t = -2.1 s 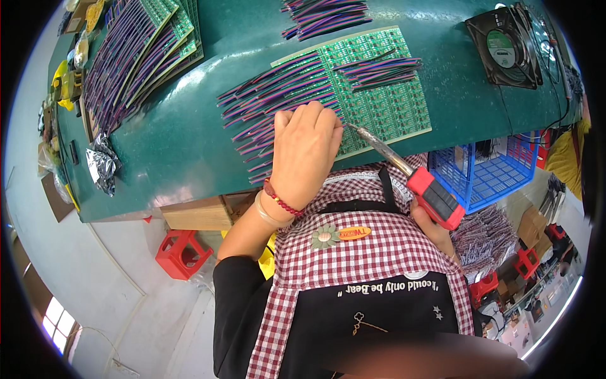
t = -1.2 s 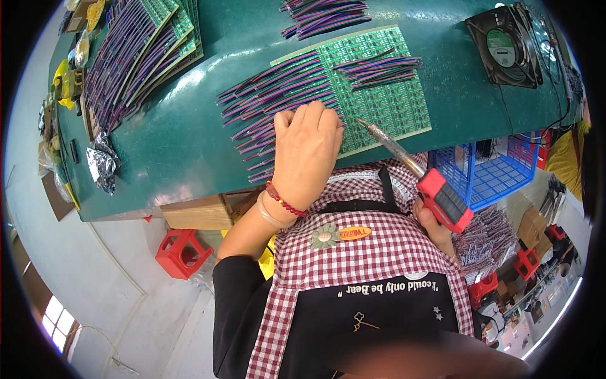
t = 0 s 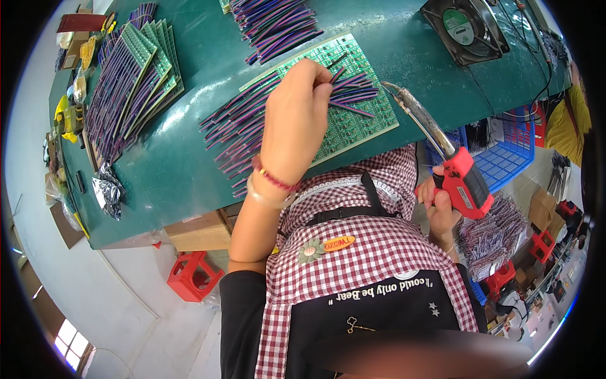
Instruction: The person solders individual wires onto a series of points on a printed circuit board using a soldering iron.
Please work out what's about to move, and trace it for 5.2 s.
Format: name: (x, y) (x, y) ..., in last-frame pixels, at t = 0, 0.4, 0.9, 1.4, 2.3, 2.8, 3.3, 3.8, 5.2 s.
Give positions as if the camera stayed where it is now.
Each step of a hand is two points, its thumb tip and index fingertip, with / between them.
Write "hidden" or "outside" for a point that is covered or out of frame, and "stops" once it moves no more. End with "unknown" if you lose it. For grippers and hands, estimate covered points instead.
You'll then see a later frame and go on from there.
red soldering gun: (458, 164) (437, 172) (412, 175) (407, 183) (413, 184) (416, 184) (409, 186) (410, 183) (429, 177)
short multicolored ribbon wire: (330, 81) (295, 149) (298, 148) hidden hidden hidden hidden hidden hidden
left hand: (323, 84)/(323, 76) (306, 148)/(304, 142) (312, 146)/(307, 145) unknown
right hand: (442, 195)/(434, 163) (426, 205)/(417, 174) (401, 206)/(401, 199) (399, 212)/(401, 202) (403, 217)/(404, 205) (404, 216)/(406, 203) (402, 216)/(404, 203) (403, 217)/(404, 202) (412, 211)/(413, 201)

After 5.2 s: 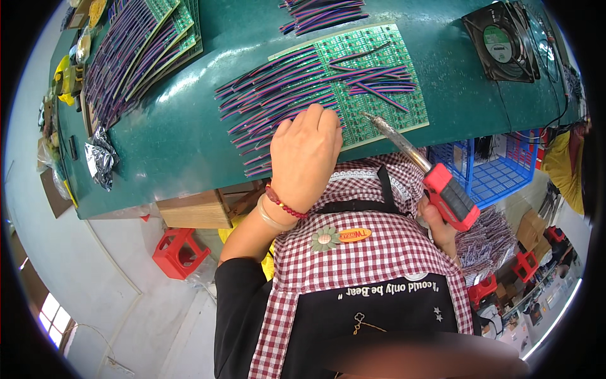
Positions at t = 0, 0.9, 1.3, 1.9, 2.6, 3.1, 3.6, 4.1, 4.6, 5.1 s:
red soldering gun: (438, 179) (480, 172) (466, 174) (423, 179) (435, 129) (457, 125) (433, 116) (424, 109) (433, 147) (428, 175)
short multicolored ribbon wire: (383, 98) (372, 99) (324, 116) (322, 137) (367, 171) (365, 157) (352, 140) (343, 151) (316, 137) (323, 136)
left hand: (335, 129)/(331, 129) (381, 109)/(382, 102) (336, 124)/(337, 119) (333, 138)/(331, 137) (377, 180)/(380, 174) (369, 165)/(366, 157) (330, 143)/(325, 130) (334, 152)/(316, 144) (332, 137)/(329, 135) (333, 136)/(330, 138)
right hand: (419, 210)/(420, 200) (459, 197)/(460, 167) (452, 209)/(447, 175) (409, 210)/(411, 198) (394, 173)/(401, 150) (403, 174)/(421, 133) (385, 163)/(404, 129) (385, 160)/(389, 143) (417, 182)/(420, 154) (415, 209)/(413, 197)

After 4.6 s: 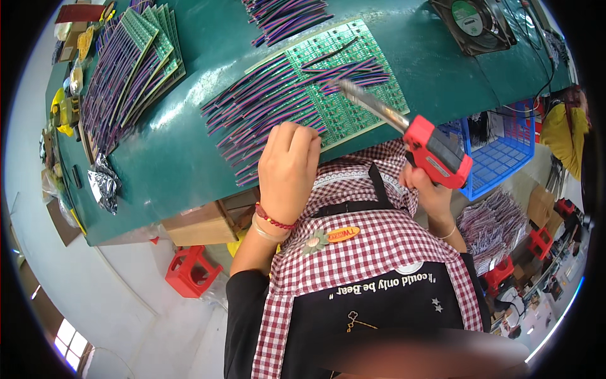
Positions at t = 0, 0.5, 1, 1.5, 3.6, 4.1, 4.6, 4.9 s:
red soldering gun: (420, 135) (422, 165) (419, 171) (429, 170) (421, 178) stops
right hand: (409, 172)/(409, 144) (412, 201)/(410, 189) (408, 201)/(408, 195) (415, 203)/(412, 194) (409, 210)/(412, 202) stops

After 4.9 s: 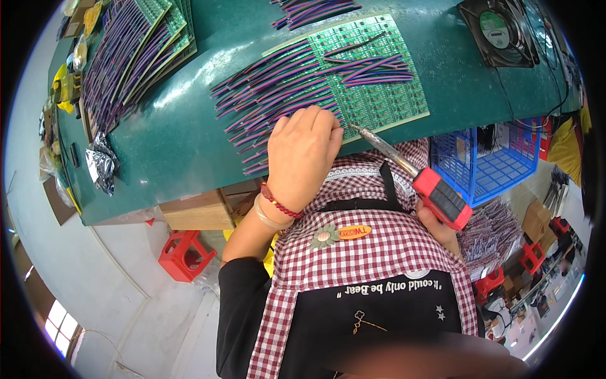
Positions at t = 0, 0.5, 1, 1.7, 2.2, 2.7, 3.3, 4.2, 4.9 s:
red soldering gun: (427, 183) (426, 185) (430, 175) (563, 114) (543, 74) (546, 89) (546, 113) (479, 67) (442, 56)
short multicolored ribbon wire: hidden hidden hidden hidden hidden hidden (366, 56) (409, 100) (373, 107)
left hand: (334, 130)/(330, 130) (335, 132)/(329, 133) (331, 126)/(326, 127) (319, 116)/(319, 114) (348, 71)/(345, 64) (359, 58)/(359, 54) (363, 59)/(356, 58) (404, 106)/(410, 106) (372, 111)/(371, 106)
right hand: (413, 212)/(417, 203) (413, 214)/(417, 205) (414, 207)/(417, 200) (552, 123)/(545, 105) (530, 77)/(522, 68) (532, 93)/(525, 82) (533, 116)/(527, 102) (425, 106)/(442, 81) (396, 111)/(410, 77)

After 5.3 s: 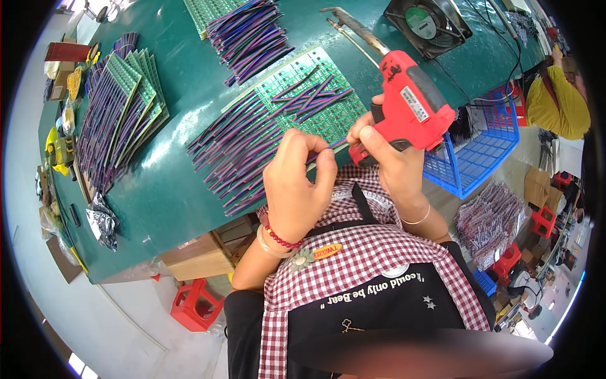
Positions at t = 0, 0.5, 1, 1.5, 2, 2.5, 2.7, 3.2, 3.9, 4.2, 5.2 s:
red soldering gun: (400, 71) (408, 84) (456, 105) (420, 164) (401, 181) (407, 188) (403, 188) (404, 191) (402, 191) (410, 191) (413, 191)
short multicolored ribbon wire: (320, 153) (334, 152) (301, 155) (289, 168) (289, 173) (290, 173) (289, 173) (290, 173) (290, 173) (290, 173) hidden
left hand: (328, 153)/(321, 151) (341, 151)/(337, 151) (311, 156)/(311, 150) (299, 168)/(297, 167) (297, 172)/(295, 169) (297, 171)/(294, 170) (297, 172)/(294, 171) (297, 171)/(295, 170) stops
right hand: (362, 130)/(372, 99) (359, 144)/(374, 108) (408, 142)/(421, 111) (425, 201)/(403, 179) (397, 214)/(395, 213) (396, 226)/(397, 217) (396, 225)/(397, 218) (396, 225)/(398, 219) (395, 226)/(397, 219) (399, 226)/(400, 220) (402, 226)/(402, 219)

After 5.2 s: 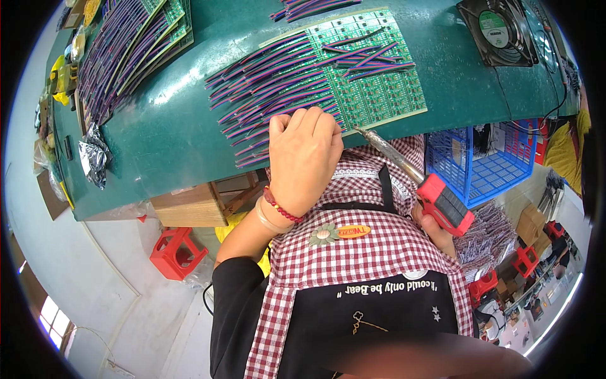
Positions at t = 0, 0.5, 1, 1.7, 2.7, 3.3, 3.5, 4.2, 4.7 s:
red soldering gun: (433, 189) (427, 189) (433, 188) (502, 160) (465, 101) (435, 110) (434, 113) (434, 125) (437, 126)
short dark ribbon wire: (354, 40) (354, 40) (354, 40) (360, 40) (308, 45) (321, 58) (321, 59) (325, 63) (327, 63)
left hand: (332, 132)/(331, 132) (333, 131)/(332, 132) (336, 131)/(334, 133) (356, 57)/(350, 46) (319, 49)/(313, 43) (328, 62)/(325, 57) (329, 64)/(326, 59) (333, 66)/(329, 62) (334, 66)/(330, 62)
right hand: (413, 221)/(415, 214) (411, 220)/(414, 213) (415, 221)/(418, 214) (486, 191)/(476, 156) (472, 141)/(448, 115) (431, 151)/(426, 135) (429, 158)/(427, 142) (422, 173)/(424, 153) (423, 177)/(426, 152)

